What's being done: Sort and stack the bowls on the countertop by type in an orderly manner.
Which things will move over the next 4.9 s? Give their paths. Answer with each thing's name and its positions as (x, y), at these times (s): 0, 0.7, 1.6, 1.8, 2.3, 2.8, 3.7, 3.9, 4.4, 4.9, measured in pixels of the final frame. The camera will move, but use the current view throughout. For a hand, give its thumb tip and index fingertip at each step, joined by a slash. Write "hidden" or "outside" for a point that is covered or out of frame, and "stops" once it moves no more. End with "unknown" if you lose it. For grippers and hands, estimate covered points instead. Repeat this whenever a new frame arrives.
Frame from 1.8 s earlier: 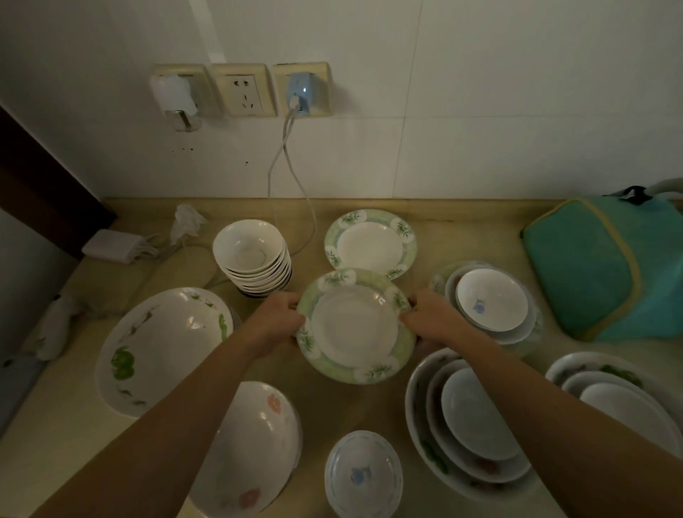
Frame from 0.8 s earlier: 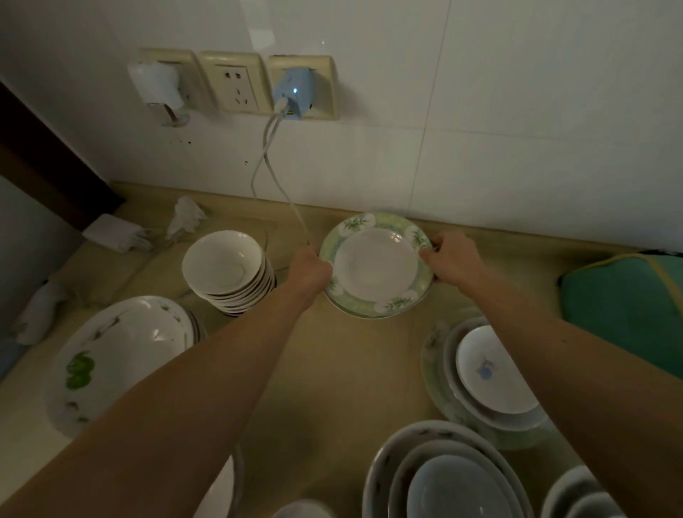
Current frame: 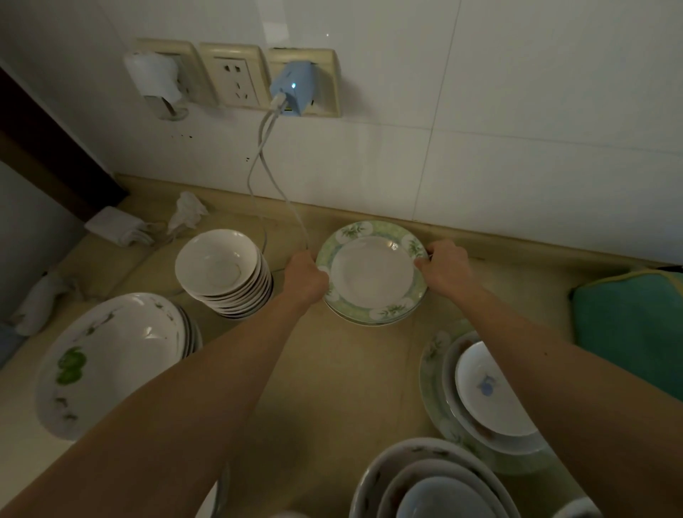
green-rimmed plate: (372, 271) (368, 297) (304, 376) (302, 375) stops
green-rimmed plate: (372, 276) (369, 301) (307, 378) (305, 378) hidden hidden hidden hidden hidden hidden
small white bowl with red pattern: (444, 502) (444, 502) (444, 502) (444, 502) (444, 502) (453, 511) (459, 504) (467, 498) (425, 472) (387, 422)
left hand: (323, 277)/(324, 268) (315, 315)/(320, 306) (246, 390)/(245, 380) (244, 388)/(243, 379) (276, 423)/(270, 340) outside outside/(338, 475) outside/(355, 469) (410, 499)/(439, 484) (370, 463)/(394, 431)
right hand: (417, 257)/(424, 261) (420, 285)/(419, 287) (358, 363)/(368, 358) (359, 365)/(371, 360) (400, 372)/(413, 360) outside/(450, 505) outside/(460, 480) outside/(485, 483) outside/(462, 451) (478, 425)/(497, 338)

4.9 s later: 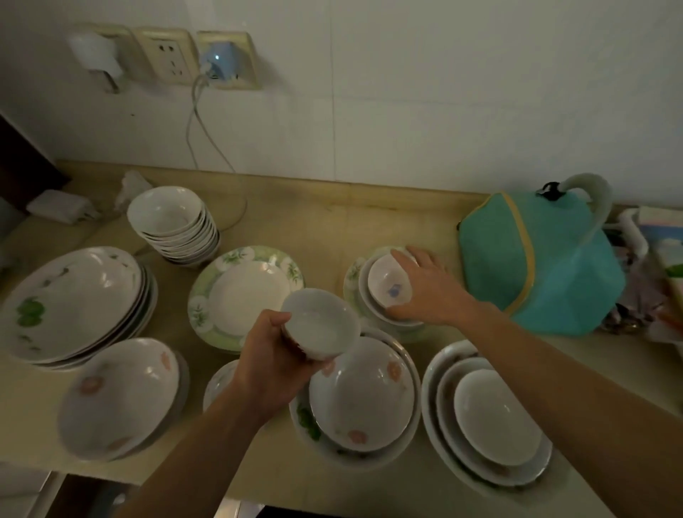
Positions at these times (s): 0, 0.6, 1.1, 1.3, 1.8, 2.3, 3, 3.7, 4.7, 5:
small white bowl with red pattern: (319, 324) (322, 312) (326, 309) (319, 311) (320, 308) (335, 313) (368, 327) (381, 341) (356, 349) (339, 346)
small bowls with blue flower: (393, 280) (408, 257) (390, 281) (391, 281) (394, 267) (348, 283) (371, 307) (385, 323) (353, 339) (339, 337)
small white bowl: (496, 417) (496, 417) (496, 417) (496, 417) (496, 417) (496, 417) (496, 417) (492, 415) (392, 330) (350, 328)
left hand: (294, 317)/(317, 311) (294, 305)/(317, 301) (302, 301)/(322, 299) (297, 304)/(317, 301) (291, 300)/(314, 295) (328, 289)/(354, 285) (353, 320)/(372, 297) (369, 338)/(377, 304) (349, 326)/(374, 319) (330, 309)/(358, 301)
right hand: (383, 309)/(394, 248) (393, 274)/(410, 229) (382, 312)/(386, 251) (383, 313)/(386, 254) (382, 292)/(393, 233) (338, 325)/(345, 235) (383, 333)/(408, 244) (465, 451)/(472, 365) (370, 375)/(390, 269) (331, 372)/(351, 273)

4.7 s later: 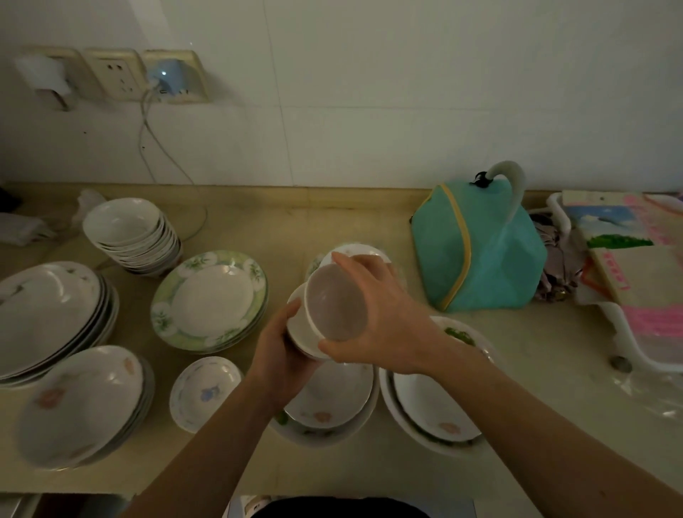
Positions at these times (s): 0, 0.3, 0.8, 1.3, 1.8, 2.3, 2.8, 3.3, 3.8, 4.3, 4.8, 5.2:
small white bowl with red pattern: (315, 333) (297, 331) (311, 324) (267, 298) (244, 230) stops
small bowls with blue flower: (312, 324) (296, 322) (311, 316) (266, 289) (243, 223) stops
small white bowl: (336, 303) (301, 306) (311, 304) (265, 279) (242, 214) stops
medium bowl with pink flowers: (331, 390) (331, 390) (331, 390) (331, 390) (331, 390) (331, 390) (331, 390) (331, 390) (331, 390) (327, 374) (321, 345) (353, 334)
medium bowl with pink flowers: (435, 401) (435, 401) (435, 401) (435, 401) (435, 401) (435, 401) (435, 401) (435, 401) (435, 401) (439, 386) stops
left hand: (307, 313)/(329, 303) (285, 296)/(312, 288) (288, 288)/(314, 283) (244, 281)/(268, 269) (219, 207)/(229, 217) (224, 211)/(231, 213) (230, 213)/(235, 216) (224, 225)/(223, 224) (288, 333)/(288, 327) (296, 350)/(290, 343) (287, 346)/(295, 328) (319, 343)/(326, 320)
right hand: (320, 347)/(334, 252) (285, 348)/(300, 259) (326, 275)/(333, 264) (290, 256)/(285, 274) (258, 197)/(256, 207) (258, 203)/(252, 211) (263, 207)/(266, 216) (295, 224)/(296, 223) (357, 317)/(352, 314) (439, 342)/(428, 331) (467, 358)/(467, 341) (476, 366)/(467, 364)

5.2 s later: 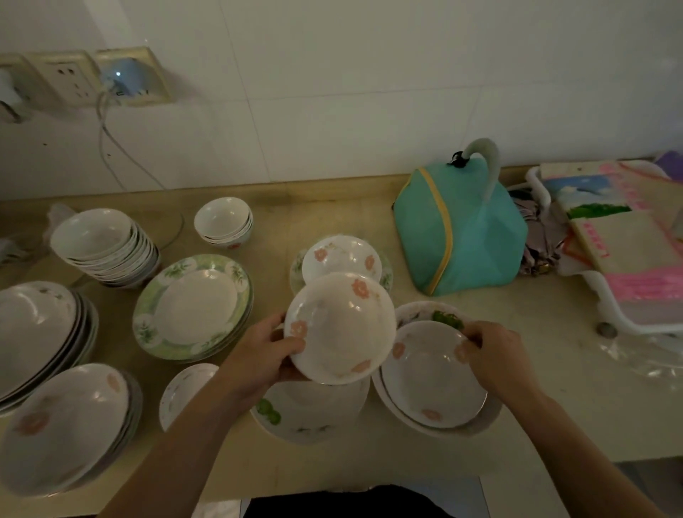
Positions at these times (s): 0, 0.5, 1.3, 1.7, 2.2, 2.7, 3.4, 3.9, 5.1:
medium bowl with pink flowers: (339, 327) (419, 349) (425, 366) (426, 367) (432, 350) (350, 253) (341, 266) (341, 268) (216, 276)
medium bowl with pink flowers: (433, 374) (431, 376) (429, 376) (426, 373) (430, 356) (350, 260) (341, 270) (342, 271) (216, 286)
medium bowl with pink flowers: (341, 260) (341, 260) (341, 260) (341, 260) (341, 260) (341, 260) (341, 260) (342, 275) (219, 295)
left hand: (305, 340)/(310, 316) (388, 326)/(397, 324) (396, 337)/(402, 334) (404, 343)/(392, 335) (412, 313)/(386, 328) (326, 228)/(324, 232) (317, 251)/(311, 257) (317, 251)/(308, 261) (158, 274)/(161, 296)
right hand: (465, 346)/(455, 345) (476, 336)/(464, 349) (479, 352)/(474, 349) (472, 366)/(483, 368) (474, 346)/(478, 364) (391, 235)/(393, 251) (368, 246)/(374, 262) (367, 249)/(376, 265) (250, 249)/(260, 275)

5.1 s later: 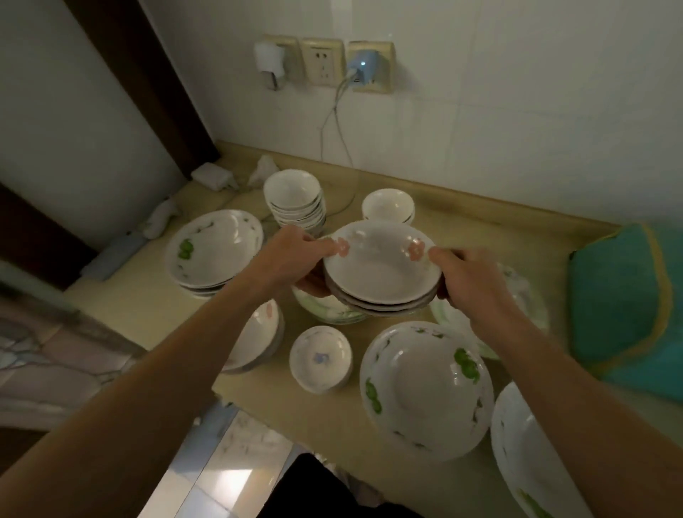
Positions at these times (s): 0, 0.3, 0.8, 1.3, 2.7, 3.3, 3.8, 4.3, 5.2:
medium bowl with pink flowers: (381, 262) (281, 266) (239, 311) (240, 322) stops
medium bowl with pink flowers: (381, 271) (277, 275) (229, 316) (228, 325) hidden hidden hidden hidden hidden
medium bowl with pink flowers: (381, 280) (270, 284) (214, 320) (211, 328) hidden hidden hidden hidden hidden
large bowl with green apple print: (426, 389) (426, 389) (426, 389) (426, 389) (423, 388) (510, 368) (593, 465) (580, 467) (584, 469)
left hand: (345, 244)/(338, 262) (242, 244)/(234, 269) (201, 293)/(197, 316) (205, 309)/(188, 331) (391, 326)/(385, 337) (452, 304)/(455, 309) (521, 383)/(508, 397) (508, 397)/(490, 405) (513, 403)/(486, 408)
right hand: (428, 251)/(425, 278) (329, 253)/(328, 282) (270, 289)/(273, 317) (265, 298)/(265, 323) (473, 445)/(452, 452) (609, 420)/(580, 425) outside outside outside

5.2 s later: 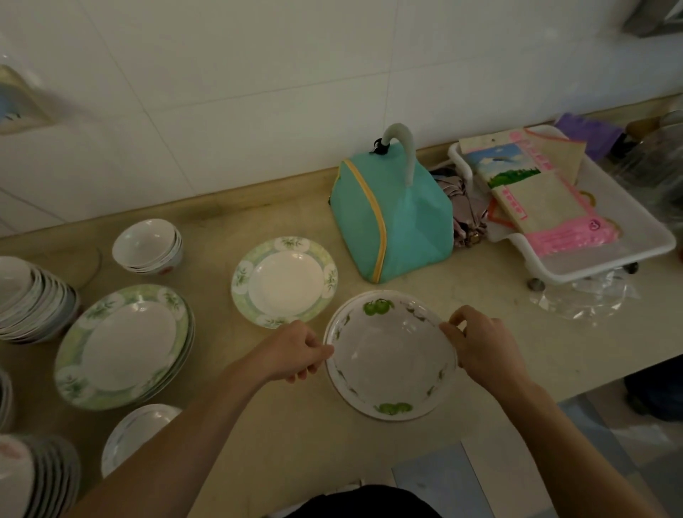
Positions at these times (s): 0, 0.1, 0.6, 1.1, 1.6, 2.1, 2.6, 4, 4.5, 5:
green-rimmed plate: (284, 281) (284, 281) (285, 281) (287, 280) (232, 242) (124, 323) (128, 343) (207, 286) (235, 284) (235, 288)
left hand: (332, 345)/(316, 366) (328, 342)/(312, 364) (250, 301)/(246, 315) (237, 288)/(247, 288) (166, 256)/(170, 254) (46, 335)/(49, 338) (59, 351)/(48, 350) (134, 295)/(147, 298) (178, 291)/(187, 295) (179, 291)/(188, 298)
right hand: (443, 319)/(448, 327) (447, 299)/(451, 321) (332, 257)/(332, 268) (331, 254)/(329, 264) (287, 223)/(283, 231) (181, 292)/(182, 285) (178, 316)/(180, 312) (246, 277)/(242, 289) (269, 267)/(268, 275) (271, 270)/(271, 279)

